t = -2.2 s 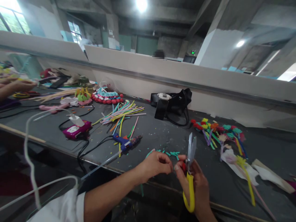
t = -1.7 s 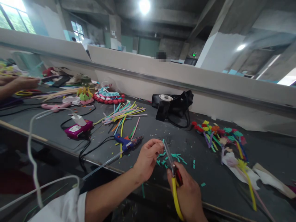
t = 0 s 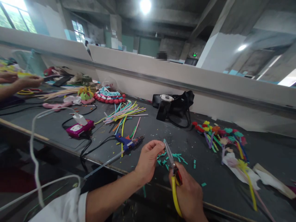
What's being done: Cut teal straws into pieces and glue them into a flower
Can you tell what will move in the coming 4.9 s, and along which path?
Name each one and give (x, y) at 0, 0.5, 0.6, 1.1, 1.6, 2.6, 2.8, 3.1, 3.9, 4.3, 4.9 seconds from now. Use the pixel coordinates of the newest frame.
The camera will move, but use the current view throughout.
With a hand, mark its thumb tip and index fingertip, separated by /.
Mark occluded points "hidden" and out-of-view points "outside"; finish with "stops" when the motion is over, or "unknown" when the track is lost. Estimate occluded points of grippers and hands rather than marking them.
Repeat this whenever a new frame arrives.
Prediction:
yellow and red handled scissors: (174, 173) (175, 172) (176, 172) (203, 182) (216, 182) (183, 174) (182, 172) (181, 172) (182, 175) (181, 175) (185, 170)
short teal straw piece: hidden hidden hidden hidden hidden (169, 139) (170, 146) (167, 141) (170, 144) (169, 143) (170, 157)
left hand: (165, 144)/(165, 147) (165, 144)/(165, 148) (164, 143)/(164, 147) (160, 156)/(162, 157) (176, 155)/(176, 156) (171, 143)/(170, 145) (171, 149)/(169, 149) (170, 145)/(168, 144) (172, 149)/(170, 149) (170, 149)/(168, 149) (169, 167)/(170, 168)
right hand: (174, 170)/(173, 164) (173, 169)/(173, 165) (172, 169)/(173, 166) (193, 173)/(194, 169) (206, 173)/(205, 169) (178, 170)/(179, 165) (177, 168)/(179, 162) (178, 169)/(179, 162) (180, 174)/(180, 165) (180, 175)/(179, 166) (176, 166)/(180, 158)

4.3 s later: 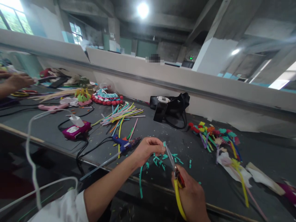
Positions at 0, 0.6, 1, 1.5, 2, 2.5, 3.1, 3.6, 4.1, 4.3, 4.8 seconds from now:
yellow and red handled scissors: (176, 175) (180, 169) (182, 169) (184, 167) (178, 170) (172, 170) (173, 170) (184, 169) (185, 169) (184, 170) (172, 173)
short teal straw piece: (164, 144) (166, 157) (166, 153) (165, 149) (164, 144) (162, 140) (162, 141) hidden hidden hidden (160, 141)
left hand: (166, 149)/(164, 150) (165, 167)/(165, 168) (169, 169)/(167, 170) (170, 168)/(169, 169) (165, 149)/(163, 149) (163, 145)/(161, 145) (164, 146)/(162, 147) (166, 163)/(167, 165) (171, 169)/(171, 171) (169, 170)/(169, 171) (161, 145)/(160, 146)
right hand: (176, 175)/(175, 166) (171, 165)/(175, 158) (173, 164)/(176, 157) (174, 163)/(177, 156) (174, 166)/(177, 159) (173, 170)/(172, 160) (173, 170)/(172, 161) (174, 164)/(178, 157) (177, 164)/(177, 159) (176, 165)/(175, 158) (170, 170)/(170, 162)

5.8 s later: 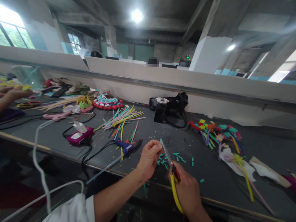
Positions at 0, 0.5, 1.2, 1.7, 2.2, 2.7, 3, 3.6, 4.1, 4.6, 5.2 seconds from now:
yellow and red handled scissors: (172, 171) (186, 169) (187, 168) (175, 173) (172, 172) (172, 173) (172, 173) (179, 174) (193, 178) (203, 174) (194, 170)
left hand: (163, 146)/(161, 147) (168, 161)/(170, 163) (172, 169)/(172, 171) (163, 147)/(161, 148) (163, 146)/(161, 147) (163, 147)/(161, 148) (163, 146)/(161, 147) (162, 150)/(162, 151) (157, 157)/(159, 157) (169, 155)/(169, 156) (173, 156)/(175, 155)
right hand: (172, 171)/(171, 163) (176, 163)/(179, 157) (178, 164)/(179, 159) (171, 170)/(172, 163) (172, 172)/(170, 163) (170, 172)/(168, 167) (171, 171)/(168, 165) (173, 172)/(173, 170) (186, 173)/(184, 171) (196, 170)/(193, 167) (187, 167)/(186, 163)

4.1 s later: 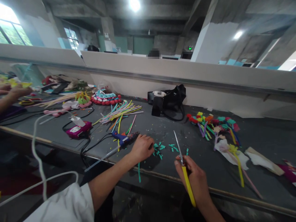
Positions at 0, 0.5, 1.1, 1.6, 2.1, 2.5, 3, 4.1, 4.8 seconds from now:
yellow and red handled scissors: (184, 166) (193, 162) (185, 159) (177, 148) (178, 146) (179, 145) (170, 158) (175, 159) (180, 156)
short teal straw piece: hidden hidden (170, 145) (171, 145) (171, 146) (168, 144) (157, 131) (162, 143) (158, 137)
left hand: (151, 148)/(154, 148) (163, 146)/(164, 147) (166, 147)/(168, 146) (167, 149)/(167, 148) (170, 151)/(169, 148) (166, 147)/(166, 147) (158, 133)/(158, 135) (161, 145)/(161, 147) (164, 155)/(165, 158)
right hand: (177, 162)/(176, 160) (186, 159)/(185, 156) (178, 156)/(178, 153) (173, 147)/(176, 142) (173, 147)/(174, 140) (174, 145)/(177, 139) (165, 156)/(168, 149) (167, 154)/(171, 149) (171, 152)/(172, 147)

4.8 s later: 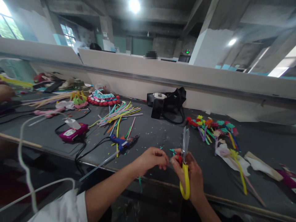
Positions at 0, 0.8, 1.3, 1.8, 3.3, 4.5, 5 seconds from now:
yellow and red handled scissors: (184, 163) (170, 165) (169, 165) (169, 165) (187, 162) (168, 167) (167, 167)
short teal straw piece: (162, 143) (157, 136) (157, 137) (158, 137) hidden (157, 138) (157, 137)
left hand: (168, 162)/(169, 166) (157, 139)/(157, 141) (158, 140)/(157, 142) (158, 140)/(158, 143) (170, 162)/(172, 165) (158, 140)/(157, 142) (157, 141)/(157, 143)
right hand: (175, 159)/(176, 153) (169, 165)/(169, 156) (170, 165)/(170, 156) (170, 165)/(170, 156) (176, 157)/(179, 152) (167, 165)/(167, 158) (166, 165)/(165, 160)

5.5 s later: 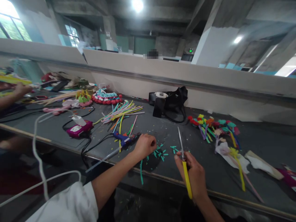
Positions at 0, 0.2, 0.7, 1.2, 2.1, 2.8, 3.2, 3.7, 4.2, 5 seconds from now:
yellow and red handled scissors: (184, 161) (187, 164) (187, 163) (168, 161) (166, 160) (181, 157) (182, 158) (180, 161) (169, 162) (170, 161)
short teal straw piece: hidden hidden hidden (158, 133) (156, 132) hidden hidden (165, 144) (157, 134) (159, 136)
left hand: (154, 145)/(156, 146) (158, 147)/(161, 147) (167, 153)/(167, 155) (159, 134)/(157, 139) (156, 135)/(156, 138) (165, 151)/(165, 153) (168, 157)/(168, 160) (164, 148)/(164, 149) (157, 136)/(157, 138) (159, 138)/(159, 141)
right hand: (176, 157)/(177, 155) (180, 160)/(180, 158) (180, 161)/(180, 158) (167, 160)/(167, 153) (165, 159)/(166, 153) (171, 153)/(175, 147) (173, 153)/(175, 149) (172, 155)/(174, 150) (168, 159)/(167, 154) (166, 159)/(168, 155)

